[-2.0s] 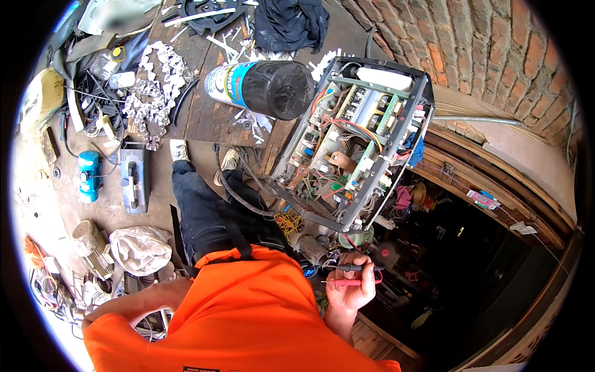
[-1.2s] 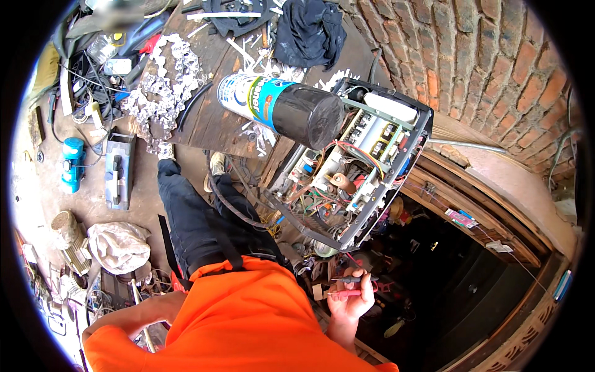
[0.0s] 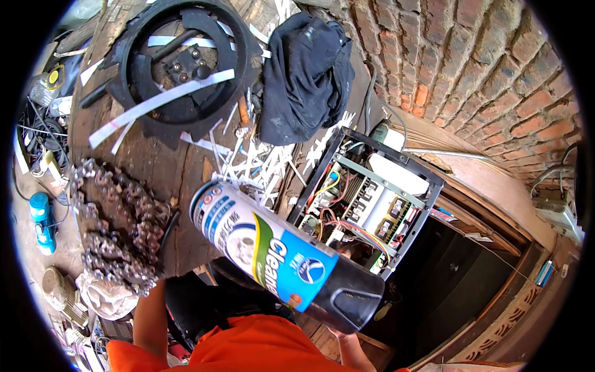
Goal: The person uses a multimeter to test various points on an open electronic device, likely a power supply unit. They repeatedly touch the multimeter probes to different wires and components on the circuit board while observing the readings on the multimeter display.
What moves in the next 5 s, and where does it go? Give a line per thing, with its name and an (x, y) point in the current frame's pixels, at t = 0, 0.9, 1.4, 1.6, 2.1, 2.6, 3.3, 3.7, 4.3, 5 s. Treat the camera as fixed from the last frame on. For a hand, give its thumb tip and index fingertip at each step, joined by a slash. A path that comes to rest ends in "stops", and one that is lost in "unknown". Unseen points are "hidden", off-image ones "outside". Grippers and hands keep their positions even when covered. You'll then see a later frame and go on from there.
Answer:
red multimeter probe: hidden hidden hidden (303, 325) (297, 312) (294, 298) (295, 299) (315, 305) (321, 341) (289, 332)
black multimeter probe: hidden hidden hidden hidden (298, 305) (293, 292) (294, 293) (314, 297) (325, 336) (278, 265)
left hand: (171, 259)/(160, 245) (167, 249)/(153, 236) (154, 248)/(139, 234) (152, 255)/(134, 243) (147, 261)/(139, 262) (141, 254)/(137, 260) (143, 253)/(135, 251) (189, 269)/(177, 270) (312, 345)/(318, 338) (287, 252)/(295, 245)
right hand: (339, 302)/(332, 300) (328, 299)/(321, 298) (312, 307)/(306, 310) (308, 307)/(303, 311) (302, 301)/(294, 303) (300, 288)/(293, 289) (300, 289)/(296, 288) (323, 294)/(317, 292) (314, 338)/(323, 335) (282, 322)/(291, 316)

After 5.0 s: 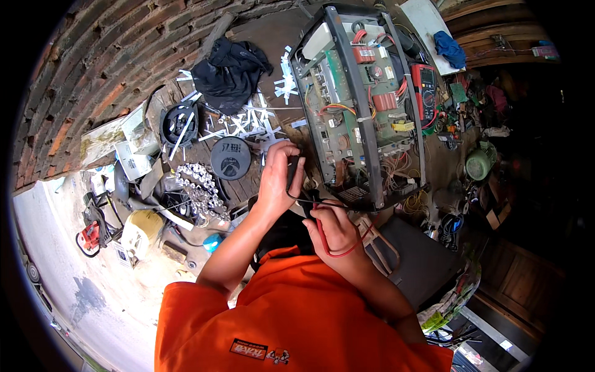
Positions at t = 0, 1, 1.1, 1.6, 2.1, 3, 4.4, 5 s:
red multimeter probe: (322, 232) (414, 282) (386, 294) (453, 215) (425, 106) (419, 100) (337, 228) (314, 174)
black multimeter probe: (292, 171) (304, 227) (289, 217) (288, 233) (302, 252) (316, 259) (280, 132) (295, 121)
left hand: (301, 160)/(296, 151) (324, 222)/(325, 213) (312, 212)/(314, 204) (308, 231)/(307, 223) (313, 244)/(312, 239) (327, 245)/(323, 240) (291, 127)/(289, 121) (307, 118)/(304, 112)
right hand: (310, 221)/(317, 213) (401, 269)/(407, 266) (379, 281)/(380, 276) (468, 191)/(454, 191) (422, 106)/(425, 99) (414, 100)/(419, 95) (329, 239)/(335, 218) (305, 175)/(314, 155)

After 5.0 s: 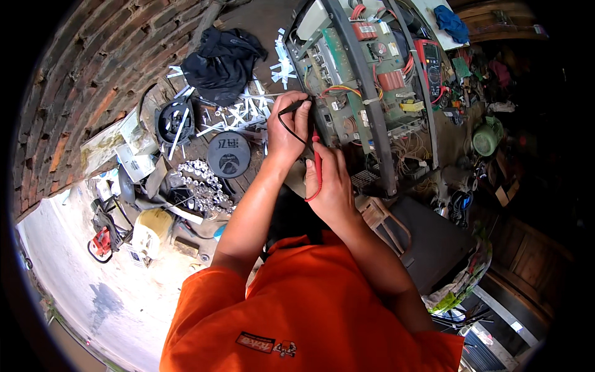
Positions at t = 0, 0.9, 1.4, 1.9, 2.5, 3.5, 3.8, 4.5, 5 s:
red multimeter probe: (318, 162) (320, 147) (316, 139) (316, 128) (315, 127) (306, 122) stops
black multimeter probe: (294, 107) (296, 103) (298, 101) (293, 95) (291, 98) (286, 100) (288, 99) (288, 96) (282, 98)
right hand: (309, 164)/(317, 142) (311, 148)/(321, 127) (309, 136)/(319, 118) (306, 125)/(320, 108) (306, 126)/(319, 110) (301, 119)/(314, 104) stops

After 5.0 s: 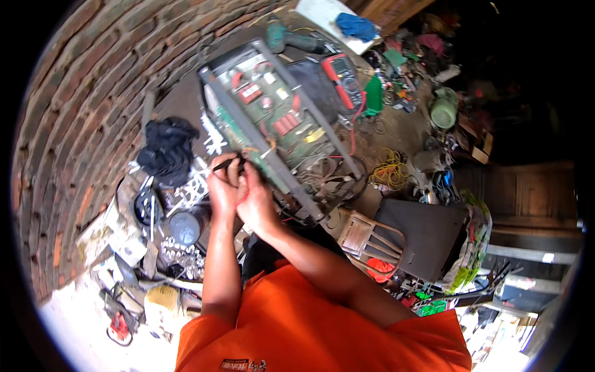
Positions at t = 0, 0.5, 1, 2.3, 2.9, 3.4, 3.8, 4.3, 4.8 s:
red multimeter probe: (246, 182) (274, 238) (316, 251) (361, 184) (369, 171) (370, 150) (367, 155) (360, 153) (347, 150)
black multimeter probe: (224, 165) (255, 233) (330, 276) (365, 172) (367, 164) (368, 142) (363, 148) (354, 147) (342, 142)
open power supply unit with circuit boards: (279, 128) (279, 128) (279, 128) (272, 136) (263, 134) (259, 127) (254, 133) (281, 135) (281, 134)
left hand: (240, 165)/(237, 157) (256, 243)/(253, 217) (224, 257)/(215, 252) (175, 81)/(183, 82) (146, 90)/(160, 92) (144, 92)/(156, 91) (140, 98)/(151, 95) (307, 249)/(310, 249) (307, 207)/(315, 196)
right hand: (242, 179)/(249, 160) (261, 240)/(260, 227) (326, 283)/(322, 268) (344, 181)/(345, 176) (345, 166)/(352, 174) (345, 146)/(351, 153) (344, 152)/(345, 153) (337, 153)/(342, 156) (327, 151)/(335, 155)

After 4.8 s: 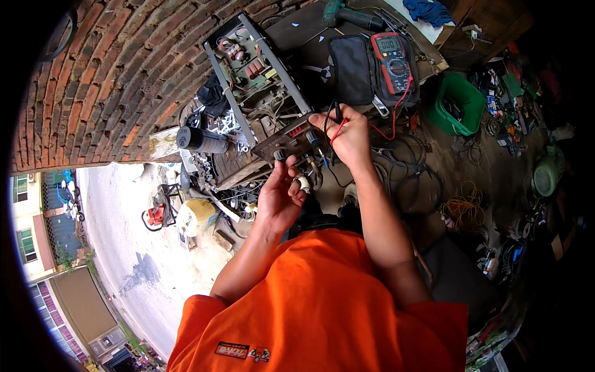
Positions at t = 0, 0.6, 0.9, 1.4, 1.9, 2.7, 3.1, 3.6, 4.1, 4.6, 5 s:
red multimeter probe: (341, 124) (338, 123) (341, 126) (350, 128) (347, 109) (396, 98) (408, 106) (369, 242) (256, 171) (275, 145) (280, 141)
black multimeter probe: (337, 113) (334, 114) (337, 117) (345, 119) (341, 99) (394, 85) (406, 96) (372, 270) (255, 166) (247, 136) (253, 118)
open power supply unit with circuit boards: (262, 88) (263, 86) (261, 86) (261, 84) (260, 77) (285, 69) (289, 96) stops
left hand: (275, 162)/(291, 158) (226, 165)/(236, 168) (281, 183)/(287, 178) (295, 173)/(294, 167) (293, 173)/(295, 165) (336, 165)/(340, 151) (329, 163)/(334, 154) (279, 182)/(287, 174) (261, 176)/(260, 155) (257, 130)/(255, 124) (264, 114)/(262, 108)
right hand: (310, 115)/(325, 125) (313, 116)/(323, 123) (312, 119)/(327, 125) (320, 119)/(329, 121) (316, 96)/(326, 103) (372, 82)/(375, 85) (390, 89)/(393, 92) (360, 273)/(383, 233) (250, 175)/(257, 158) (273, 147)/(276, 135) (277, 143)/(281, 134)

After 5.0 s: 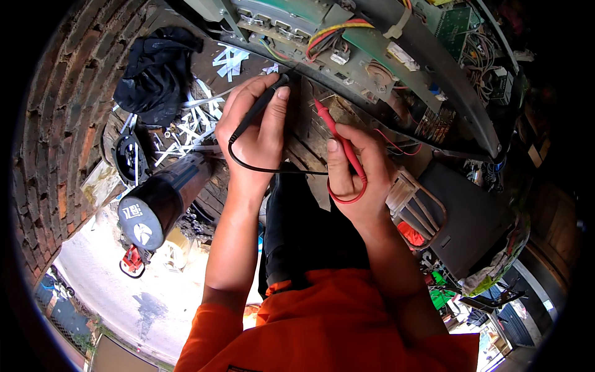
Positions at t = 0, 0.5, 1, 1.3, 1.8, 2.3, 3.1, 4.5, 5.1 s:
red multimeter probe: (341, 139) (335, 139) (339, 132) (340, 121) (332, 104) (320, 103) (301, 103) (437, 230) (413, 233)
black multimeter probe: (259, 105) (260, 93) (262, 88) (262, 81) (262, 80) (260, 90) (260, 90) (261, 88) (270, 84)
left hand: (282, 91)/(272, 80) (287, 80)/(276, 72) (289, 75)/(280, 68) (288, 72)/(278, 62) (289, 72)/(281, 64) (281, 80)/(277, 72) (277, 81)/(269, 74) (281, 81)/(274, 74) (289, 74)/(280, 66)
right hand: (332, 143)/(342, 126) (326, 140)/(335, 123) (329, 134)/(339, 119) (329, 120)/(341, 101) (321, 101)/(333, 84) (314, 95)/(322, 81) (299, 95)/(316, 82) (435, 237)/(444, 223) (411, 238)/(417, 222)

